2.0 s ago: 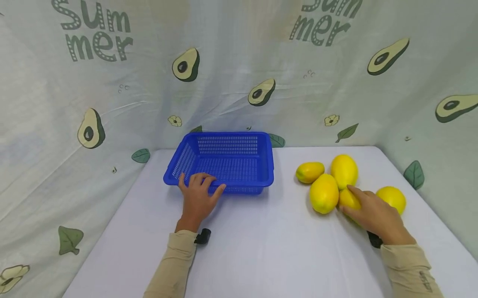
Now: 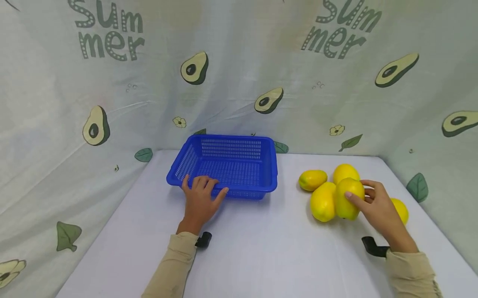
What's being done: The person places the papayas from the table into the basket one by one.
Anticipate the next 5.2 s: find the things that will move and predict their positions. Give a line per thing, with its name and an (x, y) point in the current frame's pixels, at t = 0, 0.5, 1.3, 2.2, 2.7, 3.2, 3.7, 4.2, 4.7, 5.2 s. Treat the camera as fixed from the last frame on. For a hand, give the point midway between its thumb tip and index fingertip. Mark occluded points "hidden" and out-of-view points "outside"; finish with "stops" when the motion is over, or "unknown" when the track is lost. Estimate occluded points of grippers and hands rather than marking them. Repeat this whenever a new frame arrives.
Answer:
small yellow papaya: (350, 199) (348, 190) (335, 180) (315, 162) (289, 162) (276, 156) (265, 154) (257, 161) (203, 171) (203, 171)
right hand: (361, 188) (360, 178) (348, 165) (325, 148) (298, 148) (284, 140) (267, 141) (261, 146) (264, 150) (277, 150)

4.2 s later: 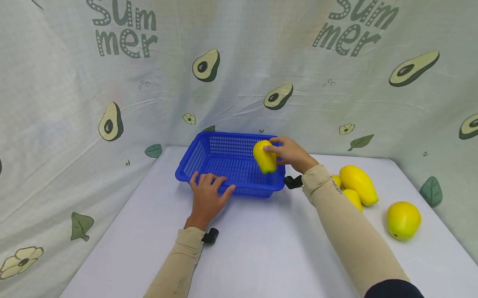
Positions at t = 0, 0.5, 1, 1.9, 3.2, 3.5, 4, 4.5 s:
small yellow papaya: (265, 156) (211, 164) stops
large yellow papaya: (352, 201) (352, 201) (352, 201) (352, 201) (352, 201) (352, 201) (352, 201) (346, 210)
right hand: (269, 144) (272, 148) (285, 148) (323, 161) (356, 180) (360, 191) (360, 197) (356, 198)

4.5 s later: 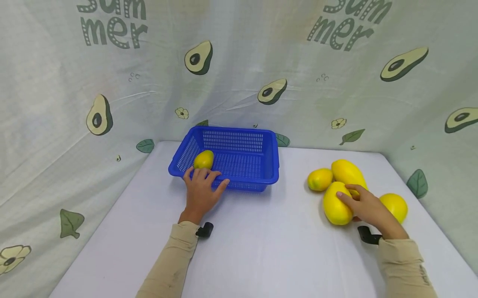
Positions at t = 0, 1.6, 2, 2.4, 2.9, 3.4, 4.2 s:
large yellow papaya: (338, 204) (346, 193) (337, 190) (332, 184) (327, 177) (314, 170) (289, 160)
right hand: (348, 192) (358, 185) (354, 181) (348, 176) (340, 166) (327, 159) (299, 148)

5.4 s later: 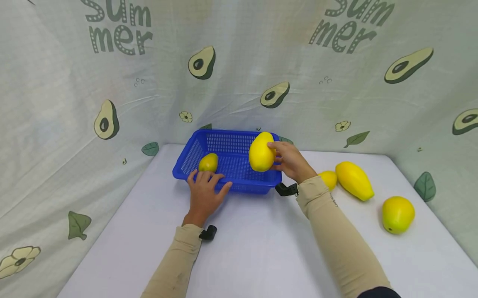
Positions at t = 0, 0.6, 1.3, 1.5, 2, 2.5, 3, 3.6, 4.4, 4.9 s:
large yellow papaya: (262, 152) (259, 150) (227, 160) stops
right hand: (272, 143) (267, 142) (271, 142) (278, 142) (294, 145) (307, 159) (325, 162) (324, 175) (320, 178) (320, 178)

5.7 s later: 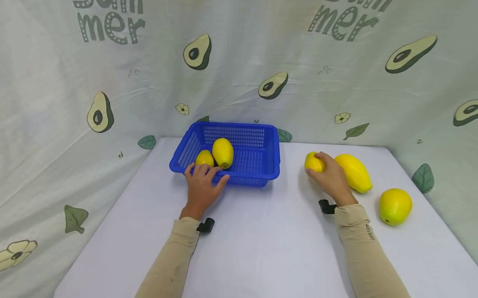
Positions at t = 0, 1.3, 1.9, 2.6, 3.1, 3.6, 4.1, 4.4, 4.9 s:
small yellow papaya: (315, 164) (295, 158) (286, 149) (267, 140) (249, 147) stops
right hand: (315, 161) (295, 157) (285, 147) (268, 133) (275, 133) (283, 136) (297, 146) (306, 149) (328, 149)

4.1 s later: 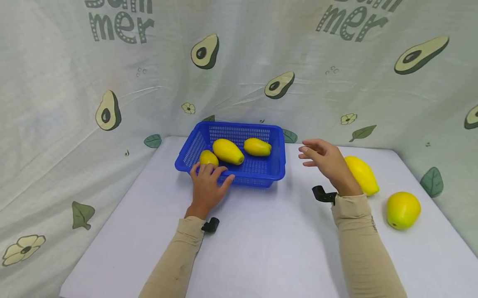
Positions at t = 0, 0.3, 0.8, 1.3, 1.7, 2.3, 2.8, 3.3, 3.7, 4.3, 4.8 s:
long yellow papaya: (362, 175) (362, 175) (362, 175) (362, 175) (362, 175) (355, 172) (354, 171) (356, 170) (354, 167) (346, 163) (338, 156)
right hand: (305, 145) (313, 149) (335, 149) (357, 152) (363, 156) (362, 163) (363, 167) (365, 166) (365, 161) (358, 157) (349, 150)

